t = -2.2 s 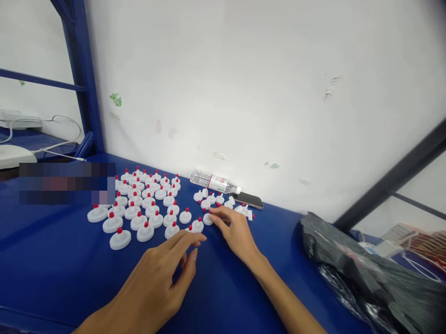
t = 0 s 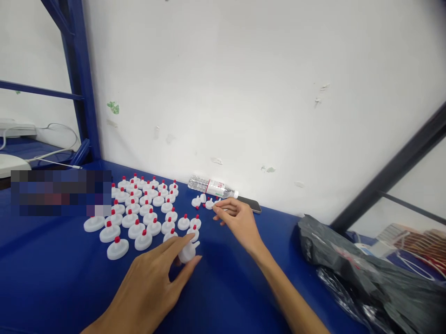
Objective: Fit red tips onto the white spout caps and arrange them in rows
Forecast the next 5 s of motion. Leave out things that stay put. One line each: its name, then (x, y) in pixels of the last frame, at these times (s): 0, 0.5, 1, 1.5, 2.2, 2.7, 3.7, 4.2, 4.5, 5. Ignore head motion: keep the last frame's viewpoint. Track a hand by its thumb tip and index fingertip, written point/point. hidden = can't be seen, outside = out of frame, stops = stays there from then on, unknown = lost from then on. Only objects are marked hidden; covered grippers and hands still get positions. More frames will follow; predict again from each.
white spout cap: (187, 251) (188, 248) (179, 244) (184, 244) (198, 215) (183, 212) stops
white spout cap: hidden hidden hidden hidden hidden hidden (245, 213) (201, 262) (191, 271) (194, 271)
small red tip: hidden (195, 230) (185, 229) (193, 225) (200, 207) (185, 205) stops
left hand: (197, 254)/(196, 235) (197, 250)/(196, 230) (190, 246)/(183, 218) (191, 249)/(178, 211) (187, 255)/(201, 239) (186, 256)/(200, 249) (192, 258)/(200, 235) (191, 261)/(193, 270) (195, 264)/(193, 276) (191, 266)/(207, 263)
right hand: (214, 207)/(213, 209) (192, 238)/(195, 235) (187, 242)/(187, 233) (185, 240)/(195, 222) (203, 207)/(198, 213) (189, 188)/(188, 200) (246, 211)/(242, 213) (231, 215)/(222, 227) (252, 216)/(253, 218) (254, 205)/(252, 208)

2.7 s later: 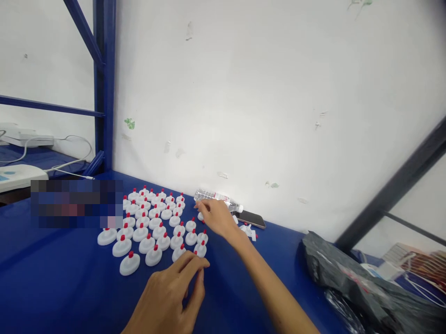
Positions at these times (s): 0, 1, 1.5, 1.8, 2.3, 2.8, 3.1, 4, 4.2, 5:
white spout cap: hidden (253, 229) (215, 279) (203, 288) (203, 287) (202, 280) (203, 282) (200, 274) (202, 272) (225, 240)
small red tip: hidden hidden hidden hidden hidden (217, 270) (214, 267) (206, 256) (205, 256) (225, 232)
left hand: (199, 272)/(212, 265) (205, 275)/(212, 251) (206, 278)/(206, 287) (207, 281)/(205, 293) (201, 283)/(216, 280) (209, 283)/(213, 255) (210, 286)/(215, 255) (206, 266)/(205, 241) (204, 272)/(207, 240) (198, 277)/(214, 253)
right hand: (199, 201)/(197, 213) (254, 227)/(249, 229) (242, 231)/(231, 242) (258, 231)/(258, 233) (261, 220)/(258, 223) (216, 272)/(216, 268) (211, 272)/(212, 271) (200, 292)/(205, 259) (200, 289)/(203, 258) (222, 245)/(221, 230)

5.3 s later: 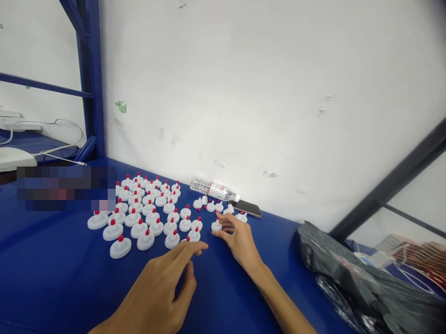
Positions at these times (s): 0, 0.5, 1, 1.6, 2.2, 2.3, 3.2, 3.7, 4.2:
white spout cap: (217, 226) (213, 220) (183, 199) stops
white spout cap: hidden hidden hidden (197, 204) (197, 204) (197, 205) (201, 277) (200, 279) (196, 273)
small red tip: (218, 218) (216, 210) (200, 203) (183, 195) stops
small red tip: hidden hidden hidden hidden hidden hidden (217, 213) (217, 213) (214, 227)
left hand: (190, 264)/(207, 248) (193, 264)/(208, 259) (187, 270)/(206, 269) (186, 270)/(205, 271) (188, 266)/(204, 270) (188, 264)/(204, 264) (198, 280)/(211, 267) (197, 282)/(209, 272) (197, 273)/(208, 263)
right hand: (212, 229)/(214, 217) (211, 222)/(212, 210) (182, 205)/(180, 192) (189, 191)/(193, 192) (199, 199)/(200, 197) (198, 199)/(198, 201) (224, 208)/(222, 208) (219, 212)/(217, 214) (217, 226)/(213, 226)

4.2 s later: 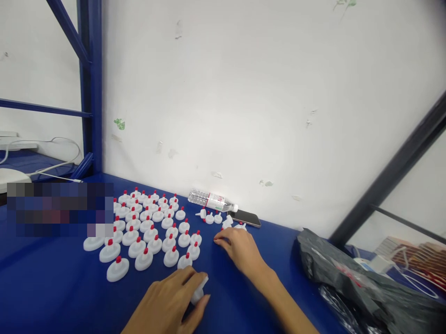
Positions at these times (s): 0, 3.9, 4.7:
white spout cap: (198, 292) (153, 271) (153, 271)
small red tip: (215, 240) (155, 262) (155, 262)
left hand: (199, 292)/(209, 280) (187, 283)/(205, 280) (196, 272)/(204, 267)
right hand: (218, 240)/(213, 240) (213, 227)/(212, 229) (227, 238)/(221, 245)

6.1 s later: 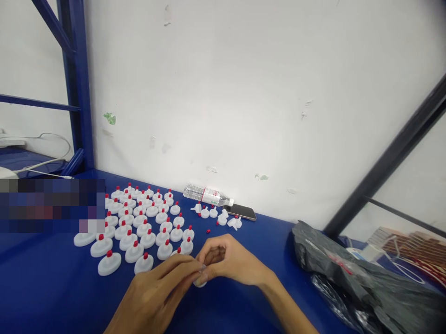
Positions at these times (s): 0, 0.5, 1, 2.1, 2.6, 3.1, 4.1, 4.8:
white spout cap: (200, 280) (197, 280) (189, 272) (153, 283) (153, 278) stops
white spout cap: (232, 223) (232, 223) (232, 223) (232, 223) (232, 227) (197, 292) (198, 279) (197, 279)
small red tip: (208, 232) (208, 232) (208, 232) (208, 232) (208, 232) (208, 232) (206, 248) (197, 268)
left hand: (191, 276)/(204, 271) (191, 276)/(204, 274) (196, 274)/(203, 254) (155, 268)/(156, 279) (158, 265)/(165, 258) (194, 287)/(206, 277) (194, 283)/(201, 266) (189, 282)/(196, 278)
right hand: (199, 288)/(198, 269) (199, 285)/(195, 263) (195, 281)/(188, 251) (242, 217)/(240, 216) (232, 224)/(235, 225) (198, 280)/(196, 289) (206, 249)/(207, 248) (199, 274)/(199, 269)

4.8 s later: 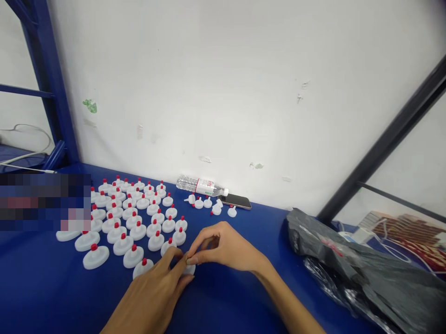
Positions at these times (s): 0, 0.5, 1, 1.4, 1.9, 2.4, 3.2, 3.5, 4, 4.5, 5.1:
white spout cap: (188, 268) (195, 247) (195, 222) (183, 217) stops
white spout cap: (232, 212) (232, 212) (232, 212) (232, 212) (232, 212) (232, 212) (232, 212) (232, 212) (232, 212) (224, 220) (211, 234)
small red tip: hidden hidden hidden hidden (214, 222) (205, 217) (181, 209) (178, 211) (180, 211) stops
left hand: (181, 271)/(190, 267) (179, 267)/(184, 277) (181, 272)/(190, 277) (182, 273)/(191, 280) (183, 273)/(194, 273) (184, 274)/(195, 275) (182, 274)/(196, 276) (183, 276)/(196, 278) (184, 274)/(195, 280) (183, 274)/(197, 272) (186, 269)/(190, 234)
right hand: (189, 264)/(189, 258) (196, 242)/(195, 245) (199, 220)/(192, 214) (198, 231)/(187, 204) (222, 213)/(209, 208) (205, 216)/(201, 219) (186, 209)/(177, 211) (183, 212)/(173, 214) (179, 212)/(179, 208) (213, 197)/(211, 195) (207, 226)/(207, 221)

